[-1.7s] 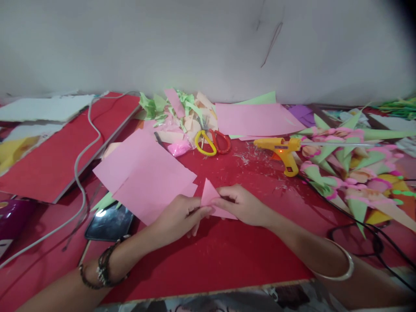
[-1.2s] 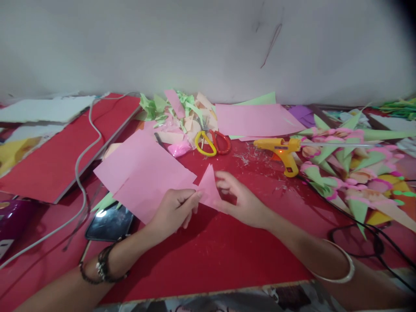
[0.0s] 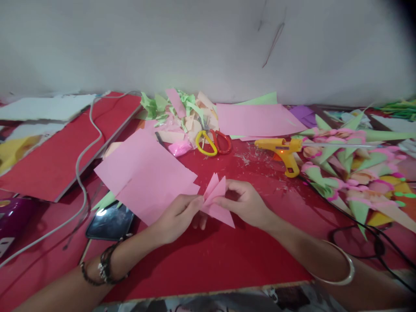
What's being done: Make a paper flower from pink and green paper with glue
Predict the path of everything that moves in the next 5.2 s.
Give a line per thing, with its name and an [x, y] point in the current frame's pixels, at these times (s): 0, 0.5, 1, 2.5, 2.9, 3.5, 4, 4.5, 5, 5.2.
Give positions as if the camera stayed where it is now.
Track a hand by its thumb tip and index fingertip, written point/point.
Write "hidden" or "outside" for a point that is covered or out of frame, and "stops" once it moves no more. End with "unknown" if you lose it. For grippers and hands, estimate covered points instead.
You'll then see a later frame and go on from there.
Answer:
small folded pink paper triangle: [216, 200] [216, 197] [212, 194] [211, 195] [210, 194] [209, 194] [212, 191] [220, 163] stops
small pink paper sheet: [195, 188] [195, 188] [195, 188] [195, 188] [195, 188] [195, 188] [195, 188] [195, 188] [195, 188] [200, 209]
left hand: [206, 199]/[206, 224] [210, 200]/[203, 234] [207, 194]/[200, 226] [215, 206]/[209, 233] [214, 204]/[215, 225] [212, 208]/[205, 229] [213, 209]/[211, 225] [217, 222]/[203, 232] [191, 261]/[197, 215] [193, 274]/[202, 224]
right hand: [211, 201]/[213, 200] [217, 190]/[223, 190] [224, 190]/[214, 187] [212, 197]/[222, 201] [209, 200]/[212, 207] [211, 201]/[223, 218] [216, 190]/[218, 213] [224, 173]/[211, 181] [204, 208]/[197, 178] [194, 209]/[186, 179]

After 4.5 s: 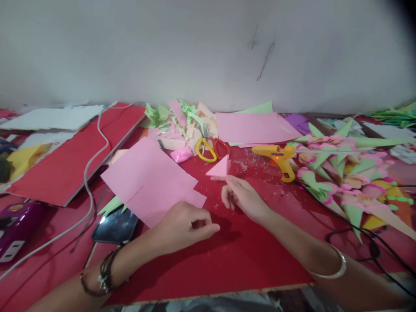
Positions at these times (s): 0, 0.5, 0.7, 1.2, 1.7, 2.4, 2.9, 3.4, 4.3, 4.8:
small pink paper sheet: [200, 198] [200, 198] [200, 211] [203, 213] [203, 212] [233, 215] [230, 217] [222, 211] stops
large pink paper sheet: [149, 181] [151, 183] [148, 187] [152, 190] [150, 189] [146, 176] [148, 181] stops
left hand: [217, 225]/[205, 235] [193, 264]/[198, 218] [195, 276]/[203, 227] [193, 275]/[204, 231] [194, 276]/[206, 231] [191, 225]/[194, 196] [218, 241]/[217, 199] [221, 234]/[215, 191] [220, 237]/[215, 193] [215, 246]/[217, 204]
right hand: [224, 178]/[212, 186] [205, 212]/[199, 183] [195, 213]/[188, 184] [200, 211]/[191, 184] [203, 212]/[192, 186] [264, 226]/[243, 221] [253, 228]/[243, 229] [225, 209]/[230, 211] [220, 202]/[227, 206] [220, 201]/[227, 206]

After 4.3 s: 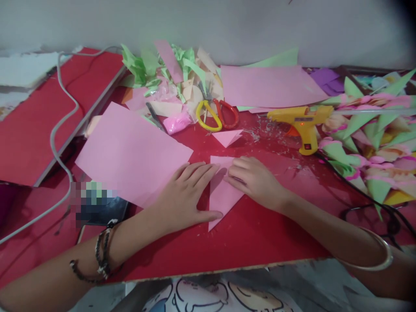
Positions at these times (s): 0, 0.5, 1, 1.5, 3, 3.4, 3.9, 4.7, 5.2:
small pink paper sheet: [225, 189] [224, 188] [224, 188] [230, 182] [227, 177] [229, 185] [257, 202] [232, 193] [226, 194]
left hand: [223, 216]/[219, 169] [218, 225]/[220, 181] [216, 229]/[223, 189] [217, 230]/[223, 191] [216, 219]/[223, 186] [219, 214]/[223, 180] [224, 195]/[239, 176] [217, 201]/[229, 194] [207, 212]/[210, 206]
right hand: [224, 178]/[231, 182] [223, 177]/[231, 182] [229, 177]/[230, 179] [240, 225]/[225, 220] [248, 197]/[241, 168] [248, 195]/[236, 180] [277, 229]/[265, 162] [258, 206]/[234, 197] [241, 207]/[229, 204]

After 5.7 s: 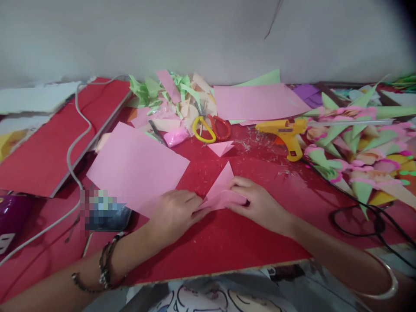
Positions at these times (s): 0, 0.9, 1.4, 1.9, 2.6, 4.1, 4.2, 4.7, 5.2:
small pink paper sheet: [222, 192] [221, 191] [220, 191] [223, 192] [224, 190] [236, 200] [237, 200] [233, 199] [233, 201]
pink paper strip: hidden hidden hidden hidden hidden [251, 204] [252, 204] [251, 200] [263, 206]
left hand: [210, 208]/[195, 212] [191, 221]/[207, 213] [183, 220]/[200, 214] [182, 218]/[199, 214] [191, 212]/[207, 209] [221, 191]/[224, 188] stops
right hand: [226, 201]/[230, 204] [226, 199]/[231, 198] [240, 210]/[211, 213] [278, 212]/[239, 206] [231, 202]/[217, 194] [246, 182]/[242, 180] [249, 183]/[245, 181] [250, 197]/[249, 176] [269, 209]/[260, 193]

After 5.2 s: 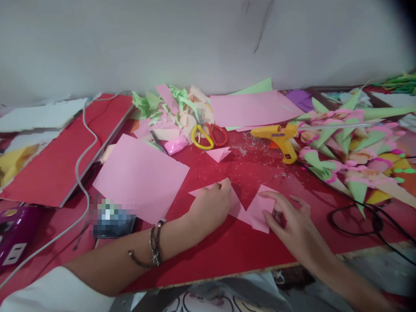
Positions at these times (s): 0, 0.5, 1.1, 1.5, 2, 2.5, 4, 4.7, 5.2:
small pink paper sheet: [233, 205] [234, 205] [223, 200] [220, 198] [221, 205] [228, 207] [221, 192] stops
pink paper strip: [261, 209] [286, 211] [222, 156] [170, 100] [171, 122] stops
left hand: [221, 199]/[223, 195] [222, 199]/[222, 198] [216, 161]/[205, 170] [165, 102]/[165, 110] [194, 149]/[205, 127] [217, 239]/[219, 208] [202, 197]/[194, 207] [198, 198]/[195, 206] [200, 207]/[215, 189]
right hand: [268, 211]/[258, 197] [288, 209]/[279, 208] [234, 165]/[225, 161] [224, 207]/[216, 171] [226, 192]/[216, 194] [244, 206]/[238, 214] [234, 189]/[244, 199] stops

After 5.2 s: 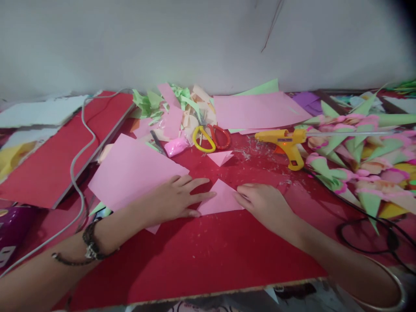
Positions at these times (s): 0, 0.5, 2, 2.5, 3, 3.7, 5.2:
small pink paper sheet: [221, 199] [215, 199] [221, 199] [231, 192] [219, 193] [222, 206] [204, 178]
left hand: [199, 214]/[215, 195] [195, 215]/[216, 190] [195, 217]/[217, 192] [221, 197]/[217, 194] [181, 169]/[176, 181] [214, 190]/[202, 200] [190, 173]/[196, 173]
right hand: [237, 192]/[245, 204] [225, 213]/[210, 211] [245, 209]/[233, 192] [237, 193]/[242, 200] [241, 182]/[252, 198] [229, 185]/[232, 195] [225, 182]/[224, 171]

